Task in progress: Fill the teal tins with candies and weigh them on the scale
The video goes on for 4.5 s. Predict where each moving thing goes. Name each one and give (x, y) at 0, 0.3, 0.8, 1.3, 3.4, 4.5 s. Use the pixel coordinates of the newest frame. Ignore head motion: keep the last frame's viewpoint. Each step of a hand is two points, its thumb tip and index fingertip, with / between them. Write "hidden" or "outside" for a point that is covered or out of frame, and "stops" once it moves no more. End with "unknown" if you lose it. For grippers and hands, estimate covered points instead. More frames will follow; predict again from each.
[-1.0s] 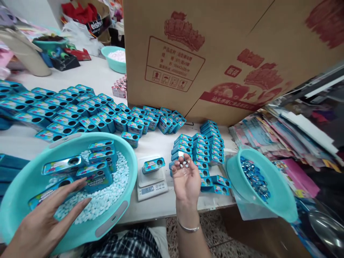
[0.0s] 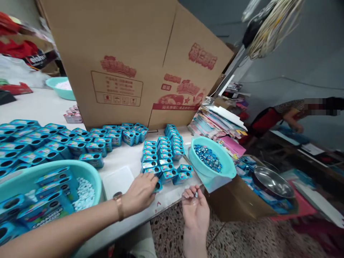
teal candy tin: (157, 186) (154, 180) (151, 182) stops
teal candy tin: (47, 208) (47, 208) (45, 217) (37, 218) (113, 172) (30, 213)
handful of pale blue candies: (195, 194) (188, 196) hidden hidden (137, 167) (88, 192)
left hand: (151, 191)/(156, 184) (150, 183)/(149, 163) (39, 217)/(41, 204) (30, 224)/(32, 222) (80, 188)/(77, 164) (14, 233)/(36, 194)
right hand: (198, 189)/(198, 189) (190, 190)/(190, 189) (77, 185)/(74, 190) outside (138, 158)/(134, 161) (98, 176)/(93, 179)

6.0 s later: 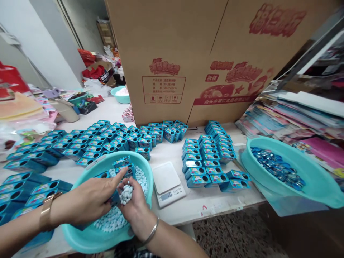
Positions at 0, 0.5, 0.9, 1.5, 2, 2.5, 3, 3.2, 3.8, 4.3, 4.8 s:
teal candy tin: (116, 192) (99, 200) (113, 192) (123, 175) (166, 168) (164, 167) (164, 167) (163, 167) (162, 163) (120, 190) (120, 189)
handful of pale blue candies: (126, 193) (133, 188) (128, 195) (166, 174) (213, 177) (202, 169) (195, 163) (192, 160) (193, 164) (176, 171) (180, 170)
left hand: (106, 199)/(130, 170) (98, 203)/(109, 170) (103, 200)/(124, 169) (128, 180)/(132, 164) (167, 175)/(165, 160) (141, 172)/(132, 150) (160, 174)/(156, 151) (166, 173)/(162, 151) (163, 167)/(164, 157) (118, 194)/(128, 180) (117, 197)/(128, 184)
right hand: (130, 179)/(126, 182) (137, 173)/(134, 176) (131, 180)/(128, 183) (168, 161)/(166, 162) (215, 167)/(215, 166) (206, 158)/(204, 159) (198, 151)/(196, 153) (196, 148)/(193, 151) (196, 152)/(195, 154) (177, 157)/(176, 158) (183, 158)/(181, 160)

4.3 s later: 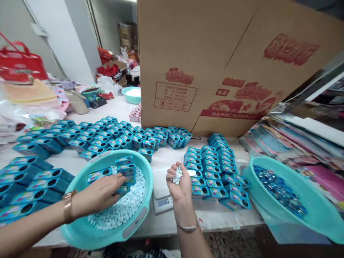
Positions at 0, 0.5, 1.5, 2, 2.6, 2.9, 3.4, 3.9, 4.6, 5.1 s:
teal candy tin: (121, 186) (121, 185) (169, 175) (170, 172) (170, 172) (172, 171) (170, 172) (169, 174) (159, 168) (125, 181)
handful of pale blue candies: (177, 176) (182, 176) (208, 183) (207, 179) (202, 174) (186, 164) (191, 167) (225, 185) (201, 177) (139, 183)
left hand: (119, 190)/(130, 178) (118, 194)/(129, 182) (171, 182)/(169, 167) (153, 170)/(140, 143) (175, 181)/(172, 157) (176, 177)/(176, 168) (175, 178)/(174, 165) (164, 174)/(162, 158) (161, 173)/(164, 163) (119, 185)/(129, 177)
right hand: (181, 163)/(179, 163) (186, 164)/(184, 165) (211, 171)/(212, 172) (210, 168)/(211, 169) (206, 162)/(205, 164) (193, 153)/(189, 153) (194, 156)/(194, 158) (229, 172)/(231, 173) (203, 166)/(203, 167) (145, 168)/(143, 169)

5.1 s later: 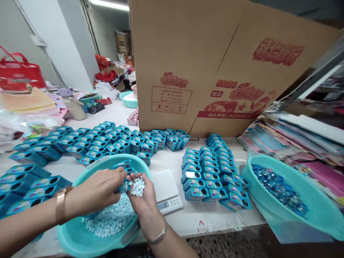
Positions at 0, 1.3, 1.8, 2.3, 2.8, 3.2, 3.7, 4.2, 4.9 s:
teal candy tin: (123, 185) (166, 176) (166, 176) (169, 174) (179, 156) stops
teal candy tin: (144, 158) (144, 158) (144, 158) (144, 158) (144, 158) (146, 156) (160, 161) (167, 175) (167, 173)
handful of pale blue candies: (138, 187) (211, 186) (203, 179) (203, 178) (223, 189) (209, 183) (213, 188) (218, 191) (197, 173)
left hand: (117, 189)/(127, 181) (167, 184)/(160, 154) (149, 175)/(140, 150) (169, 180)/(169, 170) (179, 157)/(181, 149) (146, 155)/(146, 150) (161, 163)/(159, 160) (162, 174)/(159, 146) (170, 183)/(170, 161)
right hand: (143, 171)/(141, 173) (214, 176)/(215, 176) (207, 170)/(208, 171) (207, 168)/(208, 169) (227, 179)/(229, 180) (212, 173)/(213, 174) (217, 178)/(219, 179) (222, 180)/(222, 180) (199, 163)/(199, 164)

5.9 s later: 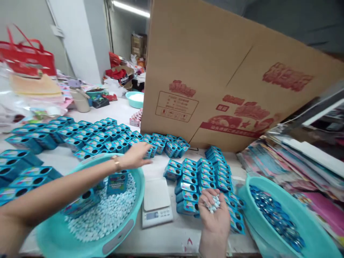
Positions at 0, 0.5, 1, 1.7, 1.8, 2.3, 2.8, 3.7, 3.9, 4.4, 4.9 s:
teal candy tin: (117, 183) (120, 183) (137, 184) (163, 186) (161, 184) (161, 184) (162, 183) (108, 196) (107, 194) (114, 188) (164, 179)
handful of pale blue candies: (214, 204) (198, 204) (206, 208) (209, 210) (207, 205) (195, 189) (193, 184) (119, 195) (117, 196) (133, 190) (198, 198)
left hand: (151, 164)/(154, 151) (118, 186)/(121, 180) unknown
right hand: (216, 192)/(218, 193) (200, 190)/(201, 192) (211, 195)/(212, 198) (213, 197)/(214, 199) (211, 194)/(212, 196) (198, 178)/(198, 180) (197, 174)/(196, 176) (125, 180)/(122, 181) (125, 181)/(120, 182) (140, 177)/(137, 178) (203, 187)/(202, 187)

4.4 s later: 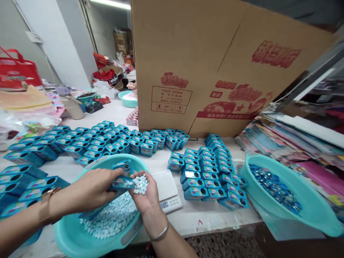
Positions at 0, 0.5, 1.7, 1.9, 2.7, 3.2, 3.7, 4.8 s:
teal candy tin: (123, 184) (169, 170) (165, 174) (165, 174) (168, 173) (166, 175) (165, 177) (171, 175)
handful of pale blue candies: (140, 185) (202, 182) (182, 171) (146, 182) (179, 167) (201, 167) (201, 170) (200, 171)
left hand: (116, 190)/(126, 177) (167, 174)/(168, 166) (150, 179)/(150, 159) (136, 163)/(136, 149) (172, 181)/(173, 169) (165, 181)/(163, 163) (157, 176)/(158, 170) (172, 171)/(172, 173)
right hand: (145, 171)/(143, 173) (206, 171)/(205, 172) (186, 160)/(183, 161) (157, 166)/(151, 168) (185, 157)/(180, 158) (202, 159)/(202, 162) (203, 162)/(202, 164) (202, 162)/(202, 164)

